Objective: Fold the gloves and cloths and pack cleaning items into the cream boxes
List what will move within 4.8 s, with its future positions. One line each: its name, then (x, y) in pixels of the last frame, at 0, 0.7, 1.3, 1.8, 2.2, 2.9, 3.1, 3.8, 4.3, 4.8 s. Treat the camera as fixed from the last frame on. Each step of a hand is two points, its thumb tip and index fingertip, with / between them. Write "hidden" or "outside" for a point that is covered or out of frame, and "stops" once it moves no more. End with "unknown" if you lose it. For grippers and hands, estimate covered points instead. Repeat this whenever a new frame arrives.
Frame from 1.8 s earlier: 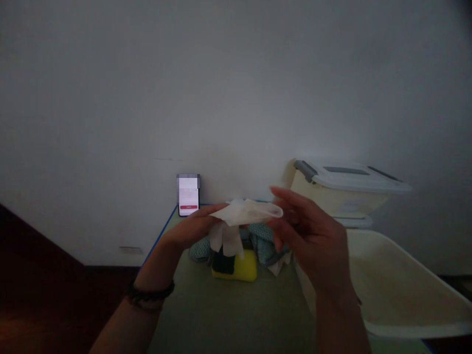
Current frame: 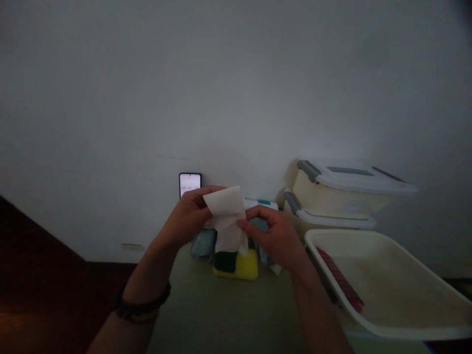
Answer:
white rubber glove: (228, 217) (230, 226) (228, 220) (230, 224) (230, 220) (242, 231) (244, 227) (243, 225) stops
left hand: (228, 209)/(233, 198) (227, 203)/(234, 205) (218, 199)/(226, 197) (226, 204)/(227, 196) (224, 202)/(228, 196) (238, 215)/(244, 213) (235, 214)/(245, 209) (238, 211)/(241, 205) (238, 221)/(240, 205) (241, 226)/(239, 204)
right hand: (240, 222)/(242, 227) (241, 232)/(244, 233) (239, 231)/(247, 234) (243, 235)/(246, 238) (243, 231)/(244, 219) (252, 209)/(253, 211) (255, 207)/(258, 211) (249, 218)/(254, 212) (254, 211)/(258, 208) (252, 210)/(256, 208)

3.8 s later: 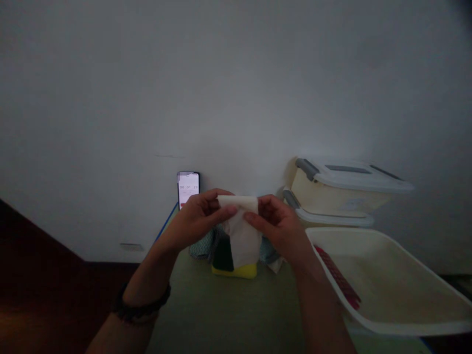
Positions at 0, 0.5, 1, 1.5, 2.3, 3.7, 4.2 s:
white rubber glove: (241, 224) (244, 222) (243, 223) (244, 215) (240, 213) (236, 212) (239, 219)
left hand: (235, 210)/(239, 203) (236, 219)/(238, 204) (238, 225)/(237, 202) (237, 214)/(240, 197) (237, 211)/(240, 200) (237, 213)/(240, 197) (236, 215)/(231, 234)
right hand: (247, 216)/(252, 210) (252, 209)/(256, 206) (249, 209)/(254, 207) (252, 205)/(258, 203) (254, 209)/(253, 208) (249, 217)/(245, 202) (251, 211)/(248, 207)

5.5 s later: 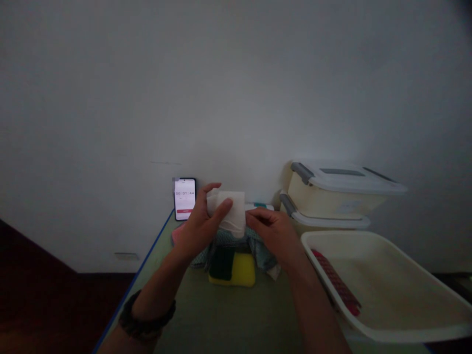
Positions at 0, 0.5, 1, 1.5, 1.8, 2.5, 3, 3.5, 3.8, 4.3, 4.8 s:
white rubber glove: (230, 210) (231, 214) (240, 219) (240, 221) (238, 220) (244, 220) (241, 218) (237, 217) (242, 216) (321, 227) (354, 238)
open cream plastic box: (382, 286) (382, 286) (382, 286) (382, 286) (382, 286) (382, 286) (382, 286) (382, 286) (382, 286) (382, 286) (367, 288)
left hand: (231, 200)/(221, 187) (237, 209)/(226, 191) (225, 201)/(236, 197) (230, 215)/(221, 207) (229, 212)/(227, 210) (231, 217)/(231, 212) (232, 218)/(226, 199) (235, 218)/(229, 210) (242, 216)/(235, 209) (284, 225)/(278, 220) unknown
right hand: (243, 217)/(238, 221) (250, 211)/(248, 209) (248, 212)/(247, 204) (247, 213)/(247, 205) (246, 215)/(245, 208) (250, 212)/(248, 206) (247, 216)/(247, 203) (239, 219)/(237, 209) (243, 216)/(239, 207) (329, 226)/(319, 218) (365, 238)/(351, 231)

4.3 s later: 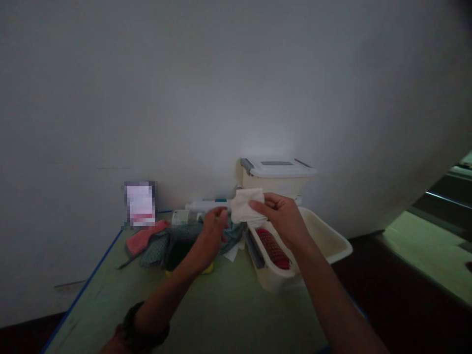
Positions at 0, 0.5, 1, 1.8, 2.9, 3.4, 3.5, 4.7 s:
white rubber glove: (247, 206) (278, 211) (262, 217) (229, 238) (247, 234) (248, 244) (247, 244) hidden
open cream plastic box: (296, 248) (276, 246) (246, 243) (206, 243) (242, 246) (250, 253) (250, 253) (293, 245)
red patterned cylindrical container: (274, 249) (274, 249) (212, 242) (201, 242) (218, 256) (226, 262) (226, 261) (269, 248)
right hand: (250, 203)/(247, 200) (278, 209)/(273, 207) (262, 212)/(257, 207) (230, 238)/(225, 234) (251, 234)/(244, 235) (252, 240)/(253, 239) (252, 242)/(251, 241) (270, 223)/(267, 225)

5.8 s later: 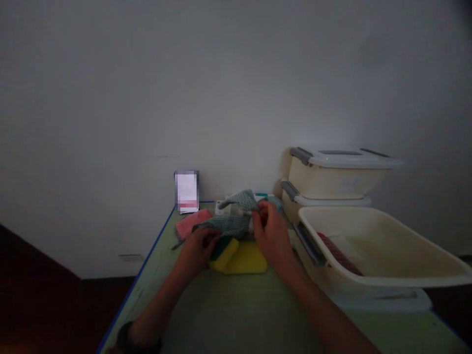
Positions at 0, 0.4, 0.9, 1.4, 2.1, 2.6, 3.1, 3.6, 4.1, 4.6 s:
white rubber glove: hidden hidden (263, 226) (263, 241) (251, 226) (234, 218) (233, 224) (239, 248) (258, 238) (253, 231)
grey-green cloth: (219, 226) (211, 237) (225, 241) (194, 270) (191, 264) stops
grey-green cloth: (244, 203) (241, 211) (244, 215) stops
yellow sponge with green scouring side: (223, 254) (224, 276) (243, 325) stops
left hand: (220, 238)/(222, 237) (206, 218)/(210, 220) (212, 233)/(213, 233) (201, 216)/(202, 220) (241, 212)/(241, 217) (223, 199)/(224, 204) (228, 195)/(232, 200) (241, 230)/(243, 229) (248, 244)/(244, 235) (234, 240)/(235, 224)
right hand: (256, 215)/(256, 206) (266, 241)/(260, 226) (270, 234)/(262, 231) (274, 232)/(270, 223) (264, 236)/(262, 222) (253, 244)/(252, 232) (257, 236)/(265, 212) (254, 233)/(255, 224) (270, 228)/(278, 217) (256, 233)/(271, 213)

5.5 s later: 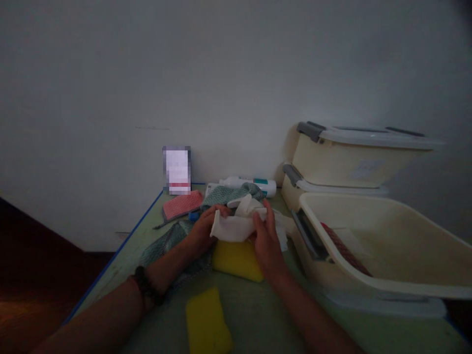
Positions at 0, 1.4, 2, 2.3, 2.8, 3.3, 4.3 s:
white rubber glove: (239, 222) (201, 278) (222, 260) (229, 251) (230, 236) (244, 266) (219, 272)
left hand: (228, 216)/(224, 220) (243, 224)/(240, 223) (226, 197)/(223, 197) (223, 192)/(228, 193) (221, 198)/(230, 198) (212, 193)/(218, 194) (231, 212)/(228, 208)
right hand: (257, 213)/(264, 199) (242, 227)/(243, 227) (266, 206)/(246, 211) (264, 215)/(245, 224) (255, 223)/(236, 221) (240, 245)/(234, 232) (258, 213)/(256, 213)

